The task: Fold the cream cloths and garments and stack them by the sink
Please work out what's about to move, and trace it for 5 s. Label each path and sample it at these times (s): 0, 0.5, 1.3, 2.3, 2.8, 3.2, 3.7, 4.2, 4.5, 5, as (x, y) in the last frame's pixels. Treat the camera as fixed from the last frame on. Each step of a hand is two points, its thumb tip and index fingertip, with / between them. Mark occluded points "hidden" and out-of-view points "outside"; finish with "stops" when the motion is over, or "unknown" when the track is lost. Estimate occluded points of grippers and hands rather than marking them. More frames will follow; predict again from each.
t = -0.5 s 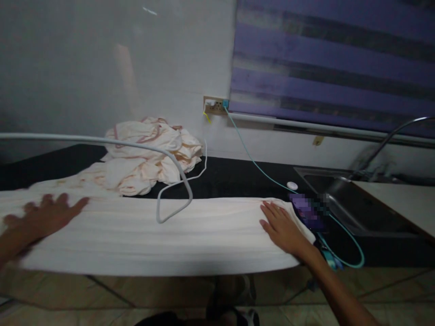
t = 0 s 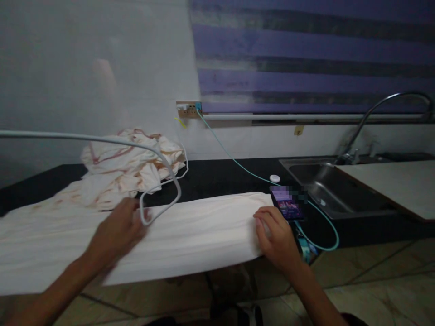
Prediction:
cream garment with pink trim: (136, 240) (175, 234) (161, 236) (135, 257) (143, 250) (118, 267) (119, 257) (122, 250) (137, 245) (144, 243)
left hand: (147, 213)/(143, 210) (293, 217)/(273, 212) (278, 218)/(277, 219) (283, 188)/(274, 186) (302, 194)/(287, 185) (262, 185)/(263, 191) (228, 213)/(228, 215) (258, 234)/(241, 213) (259, 247)/(244, 218) (229, 237)/(227, 219)
right hand: (259, 222)/(251, 219) (322, 219)/(315, 223) (309, 195)/(296, 196) (285, 199)/(270, 192) (314, 196)/(290, 184) unknown

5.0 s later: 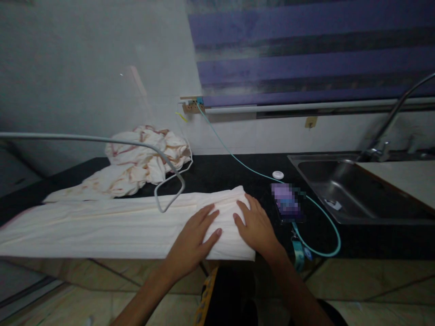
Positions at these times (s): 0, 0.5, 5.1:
cream garment with pink trim: (133, 228) (132, 229) (172, 229)
left hand: (217, 231)/(219, 213) (210, 209)/(200, 212) (187, 197)/(214, 194)
right hand: (236, 215)/(236, 202) (239, 213)/(243, 197) (212, 216)/(220, 202)

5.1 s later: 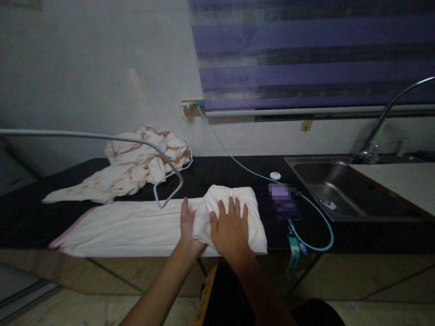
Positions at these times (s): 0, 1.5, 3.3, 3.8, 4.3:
cream garment with pink trim: (173, 226) (180, 228) (186, 217) (188, 219) (185, 217)
left hand: (189, 196)/(214, 193) (229, 209)/(232, 199) (162, 206)/(170, 200) (168, 201)/(167, 195) unknown
right hand: (212, 214)/(220, 201) (226, 215)/(229, 199) (228, 214)/(229, 203) stops

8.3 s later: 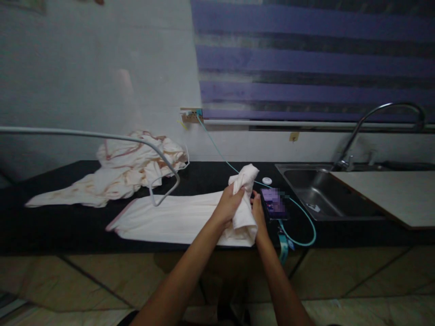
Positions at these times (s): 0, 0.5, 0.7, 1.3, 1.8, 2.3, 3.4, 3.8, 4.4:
cream garment with pink trim: (194, 217) (199, 216) (195, 218) (190, 219) (188, 216) (188, 219) (179, 213) (187, 213) (211, 224)
left hand: (250, 188)/(250, 184) (214, 186)/(216, 184) (203, 196)/(207, 193) (203, 192)/(202, 182) (222, 249)/(223, 211) (218, 258)/(227, 218) (202, 194)/(200, 188) (191, 199)/(197, 191) (217, 218)/(204, 215)
right hand: (257, 195)/(251, 190) (247, 197)/(240, 190) (238, 201)/(232, 194) (223, 218)/(222, 206) (234, 207)/(232, 198) (234, 207)/(231, 199) (237, 205)/(235, 199) stops

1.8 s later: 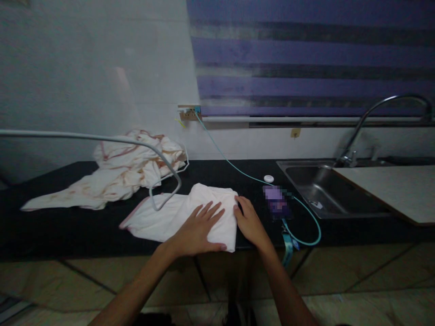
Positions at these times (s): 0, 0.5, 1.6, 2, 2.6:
cream garment with pink trim: (189, 216) (189, 220) (180, 214) (188, 213) (213, 225)
left hand: (225, 250)/(225, 211) (221, 259)/(229, 218) (203, 194)/(201, 187) (192, 199)/(197, 191) (219, 218)/(206, 215)

